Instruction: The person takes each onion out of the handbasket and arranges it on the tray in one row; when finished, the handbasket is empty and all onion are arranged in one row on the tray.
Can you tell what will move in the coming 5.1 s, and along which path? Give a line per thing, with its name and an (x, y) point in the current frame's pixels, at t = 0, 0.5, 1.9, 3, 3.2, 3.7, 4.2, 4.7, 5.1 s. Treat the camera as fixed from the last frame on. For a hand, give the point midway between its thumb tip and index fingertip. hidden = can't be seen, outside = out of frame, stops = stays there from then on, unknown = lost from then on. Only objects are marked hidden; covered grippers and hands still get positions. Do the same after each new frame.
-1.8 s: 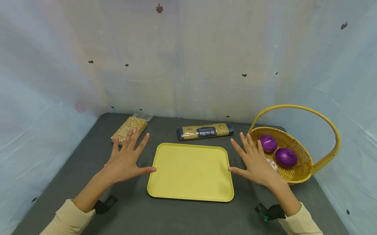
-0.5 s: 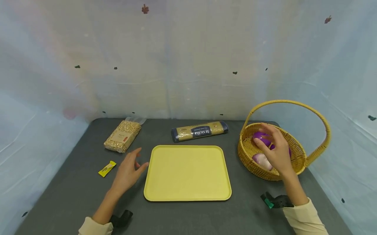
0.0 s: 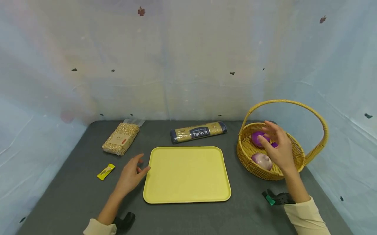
right hand: (261, 131) (262, 129) (267, 123) (268, 116) (267, 115) (266, 113) stops

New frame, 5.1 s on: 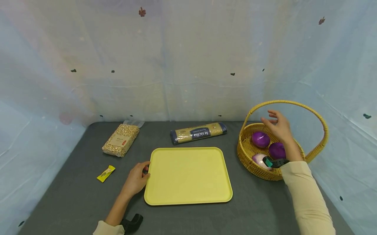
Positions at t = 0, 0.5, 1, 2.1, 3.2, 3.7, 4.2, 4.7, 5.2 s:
purple onion: (260, 140) (260, 140) (260, 140) (260, 138) (263, 130) (264, 127) (261, 127) (252, 125) (238, 126)
right hand: (264, 115) (264, 120) (261, 127) (255, 137) (258, 127) (260, 124) (256, 124) (247, 124) (233, 126)

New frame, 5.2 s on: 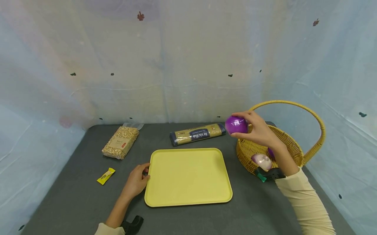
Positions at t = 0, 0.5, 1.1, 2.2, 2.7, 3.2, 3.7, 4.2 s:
purple onion: (236, 126) (215, 132) (196, 139) (180, 148) (174, 154) (168, 159) (164, 163) (161, 165)
right hand: (231, 126) (209, 133) (189, 140) (173, 150) (166, 155) (160, 161) (157, 165) (154, 166)

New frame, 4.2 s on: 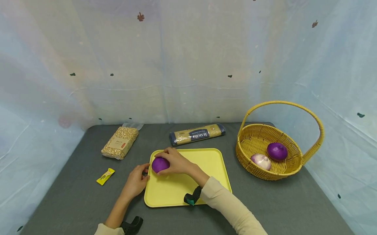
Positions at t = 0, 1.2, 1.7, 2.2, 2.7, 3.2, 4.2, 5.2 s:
right hand: (154, 166) (153, 164) (152, 158) (158, 151) (166, 146) (175, 142) (198, 132) (224, 125)

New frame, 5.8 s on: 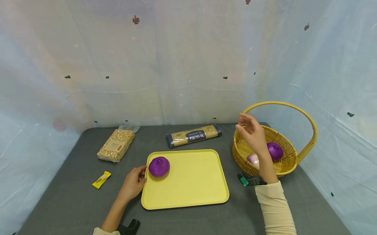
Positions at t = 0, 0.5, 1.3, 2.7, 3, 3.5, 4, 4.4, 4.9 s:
right hand: (237, 121) (248, 119) (257, 116) (267, 124) (268, 127) (269, 133) (266, 140) (262, 143) (261, 146)

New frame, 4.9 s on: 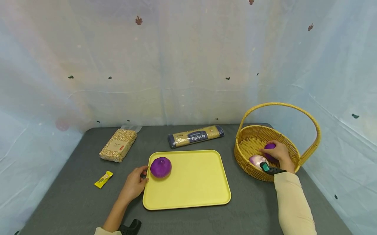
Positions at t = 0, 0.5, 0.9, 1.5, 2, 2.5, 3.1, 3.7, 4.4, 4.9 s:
purple onion: (272, 151) (269, 145) (267, 138) (262, 132) (253, 131) (239, 132) (220, 136) (205, 138) (190, 145) (186, 149)
right hand: (263, 147) (261, 140) (260, 132) (252, 127) (243, 128) (228, 131) (208, 137) (194, 140) (179, 148) (176, 151)

